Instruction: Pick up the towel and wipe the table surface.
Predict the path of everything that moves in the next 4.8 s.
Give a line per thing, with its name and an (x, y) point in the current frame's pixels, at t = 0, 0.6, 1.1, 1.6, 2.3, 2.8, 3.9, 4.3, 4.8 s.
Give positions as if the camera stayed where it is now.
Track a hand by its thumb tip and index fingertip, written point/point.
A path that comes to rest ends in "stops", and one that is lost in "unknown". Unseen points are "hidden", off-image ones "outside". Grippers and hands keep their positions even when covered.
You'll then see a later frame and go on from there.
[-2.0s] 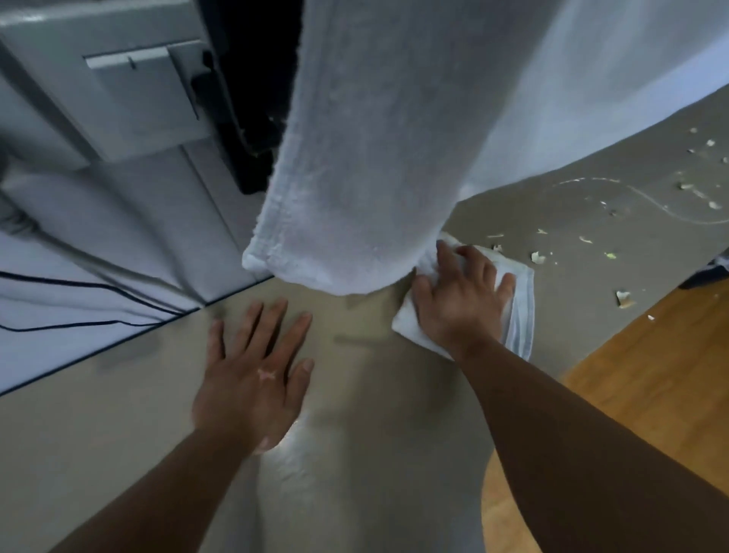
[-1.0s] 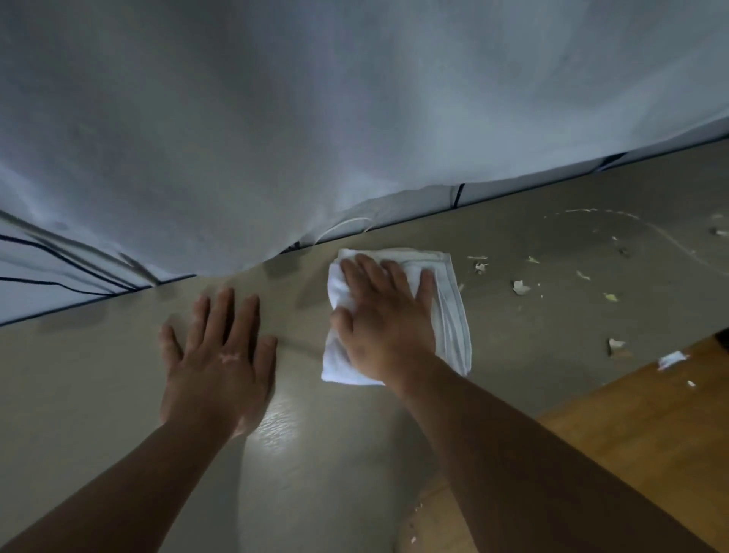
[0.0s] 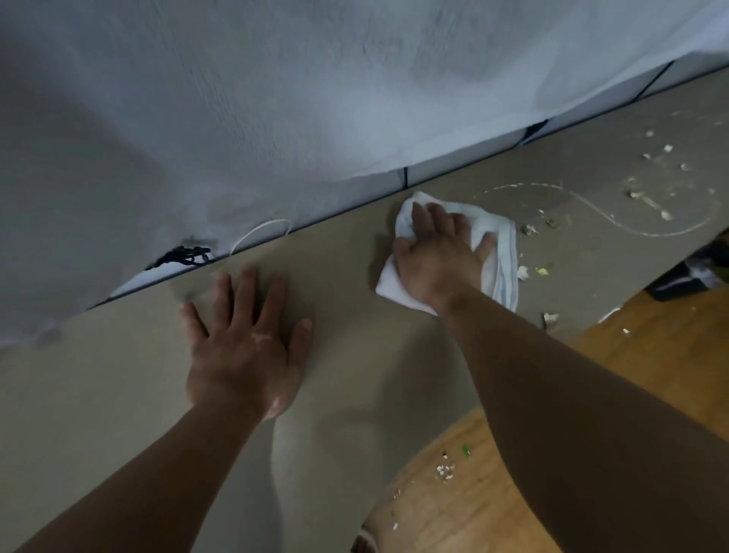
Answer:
white wiping towel: (451, 255) (473, 304) (471, 302) (396, 426) (565, 321) (454, 410) (566, 315) (521, 312) (500, 222)
left hand: (303, 320)/(276, 272) (304, 319)/(276, 274) (304, 317)/(277, 271) (301, 325)/(289, 280) (310, 322)/(289, 273) (308, 321)/(291, 277) (405, 253)/(371, 220) (406, 245)/(372, 216) (409, 245)/(369, 218)
right hand: (404, 235)/(419, 206) (423, 289)/(433, 249) (425, 275)/(443, 242) (332, 429)/(339, 364) (528, 304)/(522, 272) (399, 393)/(417, 340) (522, 311)/(512, 278) (468, 309)/(457, 266) (459, 206)/(450, 179)

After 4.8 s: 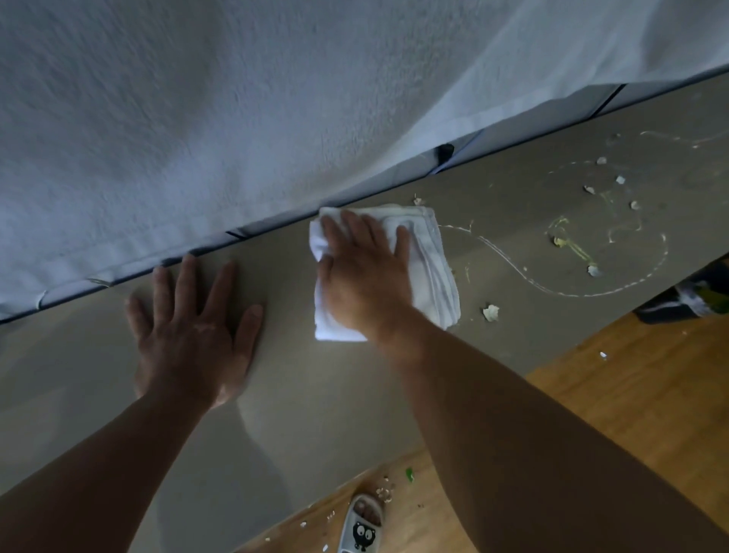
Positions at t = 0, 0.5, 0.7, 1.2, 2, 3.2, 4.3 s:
white wiping towel: (382, 274) (518, 249) (486, 270) (454, 358) (498, 347) (554, 322) (647, 375)
left hand: (253, 305)/(224, 264) (253, 305)/(225, 262) (254, 299)/(227, 258) (262, 297)/(250, 265) (339, 313)/(312, 269) (426, 353)/(399, 321) (498, 474)/(479, 429)
right hand: (327, 256)/(326, 219) (485, 213)/(499, 190) (444, 237)/(459, 208) (400, 350)/(394, 305) (449, 327)/(459, 288) (547, 327)/(537, 304) outside

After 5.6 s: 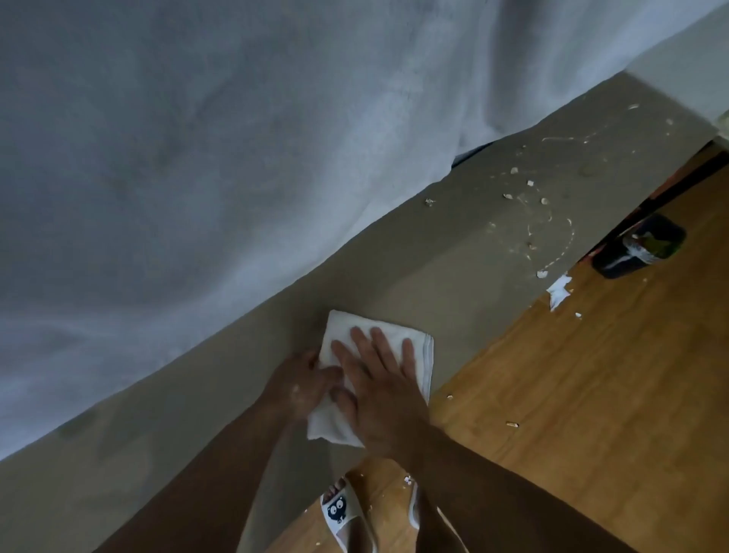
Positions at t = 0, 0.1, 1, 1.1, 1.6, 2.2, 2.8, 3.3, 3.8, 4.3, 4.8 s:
white wiping towel: (372, 380) (370, 378) (423, 353) (421, 355) (439, 269) (495, 193) (468, 261) (537, 222) (513, 248) (530, 267) (589, 217)
left hand: (348, 371)/(346, 370) (333, 360)/(324, 364) (340, 308)/(331, 286) (345, 293)/(337, 275) (379, 257)/(368, 233) (401, 251)/(379, 228) (395, 247)/(377, 230) (394, 248)/(377, 226) (396, 248)/(378, 228) (435, 240)/(418, 218) (450, 228)/(432, 204)
right hand: (339, 385)/(338, 347) (333, 391)/(335, 345) (385, 375)/(392, 326) (383, 375)/(390, 329) (403, 263)/(405, 231) (466, 172)/(478, 153) (434, 248)/(447, 220) (507, 203)/(525, 184) (482, 231)/(505, 210) (498, 251)/(517, 227) (569, 196)/(590, 183)

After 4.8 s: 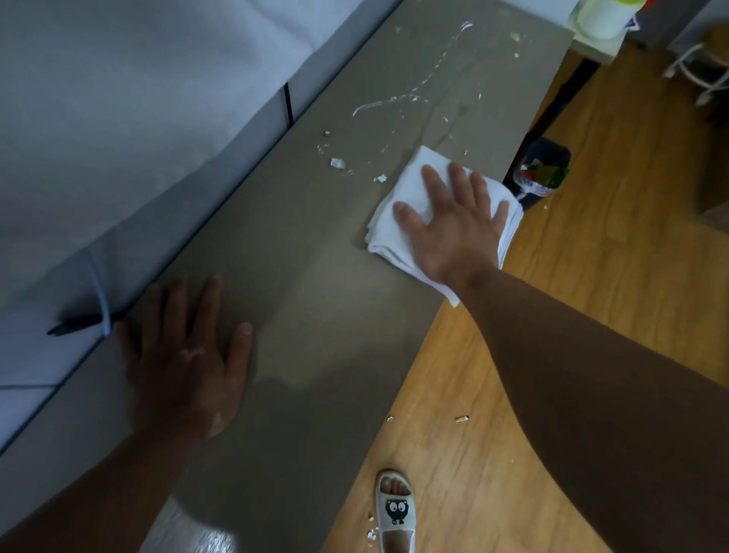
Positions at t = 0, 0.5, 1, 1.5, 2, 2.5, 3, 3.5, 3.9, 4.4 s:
white wiping towel: (444, 222) (353, 358) (341, 260) (364, 144) (392, 102) (395, 188) (447, 158) (464, 128) (452, 194) (504, 112)
left hand: (236, 321)/(201, 282) (237, 320)/(208, 278) (230, 310)/(205, 278) (304, 214)/(268, 187) (308, 213)/(268, 182) (299, 207)/(268, 181) (300, 210)/(268, 181) (301, 208)/(269, 179) (308, 202)/(276, 171) (307, 201)/(276, 167)
right hand: (404, 202)/(432, 168) (293, 360)/(314, 297) (280, 259)/(291, 205) (318, 127)/(339, 91) (348, 75)/(370, 51) (343, 183)/(358, 139) (402, 152)/(419, 116) (420, 113)/(444, 84) (404, 190)/(420, 150) (465, 98)/(486, 71)

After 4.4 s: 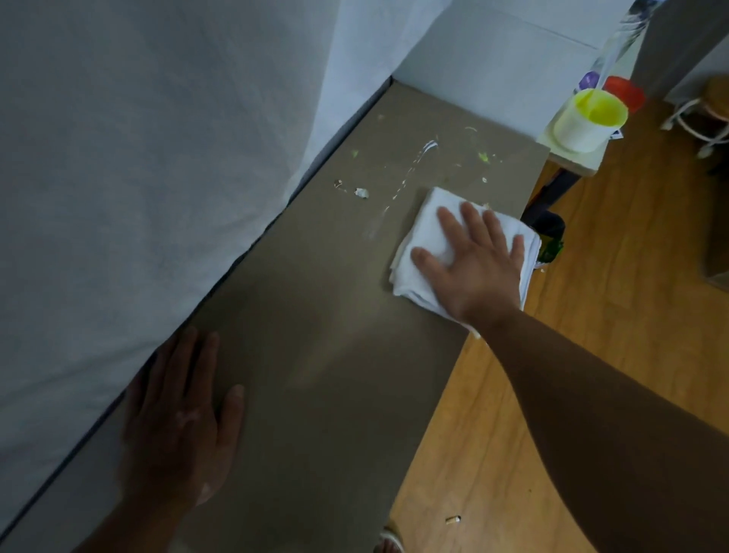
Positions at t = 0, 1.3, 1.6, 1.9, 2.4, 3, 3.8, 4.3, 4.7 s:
white wiping towel: (466, 259) (396, 261) (399, 239) (381, 278) (361, 242) (380, 174) (406, 136) (463, 162) (499, 184)
left hand: (231, 381)/(201, 336) (285, 305)/(256, 277) (286, 299)/(258, 266) (274, 295)/(254, 273) (276, 298)/(253, 271) (335, 241)/(306, 216) (344, 231)/(316, 199) stops
right hand: (420, 247)/(446, 209) (336, 247)/(364, 196) (336, 243)/(365, 192) (319, 303)/(327, 244) (307, 241)/(311, 188) (333, 152)/(355, 114) (368, 104)/(395, 79) (436, 124)/(469, 102) (481, 142)/(527, 127)

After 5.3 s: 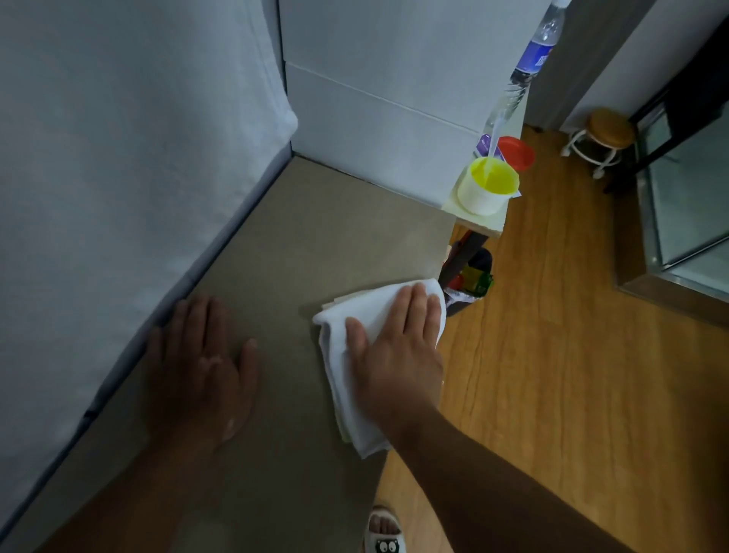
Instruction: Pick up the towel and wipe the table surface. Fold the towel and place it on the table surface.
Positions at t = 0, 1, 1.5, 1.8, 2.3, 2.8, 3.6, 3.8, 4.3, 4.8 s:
white wiping towel: (380, 358) (376, 503) (376, 383) (352, 435) (353, 330) (393, 301) outside outside hidden hidden
left hand: (244, 344)/(206, 309) (244, 392)/(217, 350) (242, 394)/(218, 348) (241, 389)/(216, 346) (224, 385)/(210, 345) (224, 386)/(209, 345) outside unknown
right hand: (357, 316)/(413, 284) (341, 436)/(331, 401) (329, 386)/(344, 323) (329, 456)/(310, 379) (319, 332)/(314, 278) (359, 297)/(367, 248) outside outside unknown

